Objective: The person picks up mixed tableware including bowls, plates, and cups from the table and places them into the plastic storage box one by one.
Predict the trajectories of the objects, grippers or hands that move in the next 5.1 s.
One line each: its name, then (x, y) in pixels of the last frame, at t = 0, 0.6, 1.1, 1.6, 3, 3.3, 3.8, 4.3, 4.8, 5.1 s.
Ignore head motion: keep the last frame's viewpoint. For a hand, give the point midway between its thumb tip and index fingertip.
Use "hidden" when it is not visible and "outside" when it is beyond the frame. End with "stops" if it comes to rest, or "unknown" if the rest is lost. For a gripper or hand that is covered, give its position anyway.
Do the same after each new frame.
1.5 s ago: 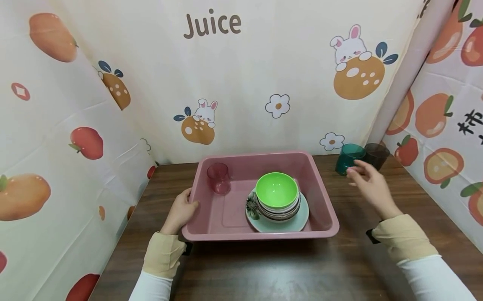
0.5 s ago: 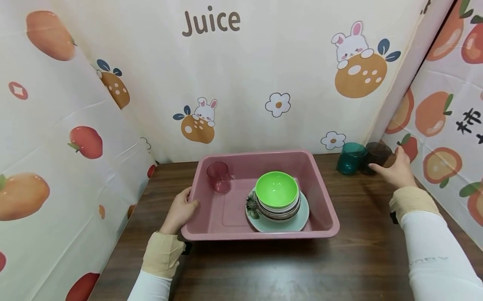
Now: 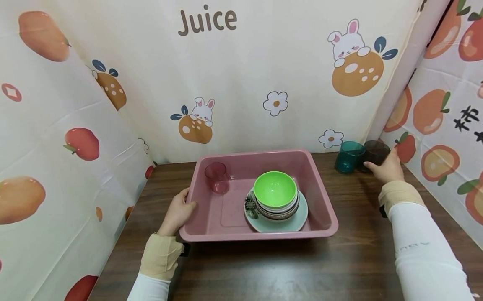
dark brown translucent cup: (374, 155) (373, 153) (376, 154) (376, 156) (324, 146) (306, 150) (274, 172) (256, 186) (247, 184) (228, 179)
left hand: (193, 195) (193, 195) (194, 195) (193, 195) (189, 185) (207, 172) (255, 172) (260, 173) (251, 173) (231, 167)
right hand: (383, 153) (384, 149) (386, 151) (386, 151) (332, 135) (312, 141) (278, 165) (261, 179) (272, 173) (301, 165)

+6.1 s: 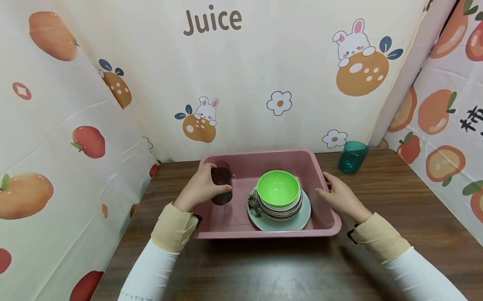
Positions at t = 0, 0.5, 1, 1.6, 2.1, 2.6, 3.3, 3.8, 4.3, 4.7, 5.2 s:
left hand: (223, 179) (223, 182) (220, 188) (220, 193) (219, 191) (214, 179) (198, 190) stops
right hand: (320, 181) (320, 182) (320, 182) (320, 182) (321, 182) (321, 182) (320, 182) (321, 182) (340, 158) (363, 141) (362, 145)

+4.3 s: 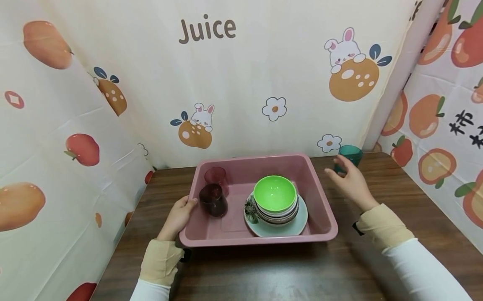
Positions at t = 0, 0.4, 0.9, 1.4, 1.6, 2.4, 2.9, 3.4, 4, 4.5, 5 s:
teal translucent cup: (349, 158) (349, 158) (347, 160) (346, 161) (346, 161) (346, 152) (334, 149) (319, 154) (295, 164) (277, 175) (254, 193)
left hand: (195, 200) (196, 200) (196, 200) (196, 200) (196, 199) (196, 199) (196, 201) (196, 201) (185, 189) (209, 173) (252, 180)
right hand: (335, 162) (357, 145) (356, 148) (353, 152) (354, 152) (352, 140) (339, 136) (323, 143) (295, 156) (277, 167) (253, 186)

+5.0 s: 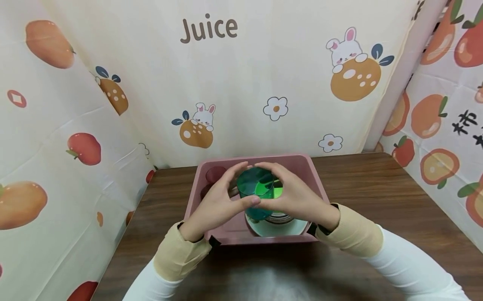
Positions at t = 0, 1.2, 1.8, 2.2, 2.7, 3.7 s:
teal translucent cup: (256, 192) (222, 201) (216, 212) (215, 216) (214, 220) (215, 221)
left hand: (253, 180) (227, 190) (222, 204) (219, 209) (218, 213) (217, 216)
right hand: (255, 185) (307, 171) (323, 185) (318, 189) stops

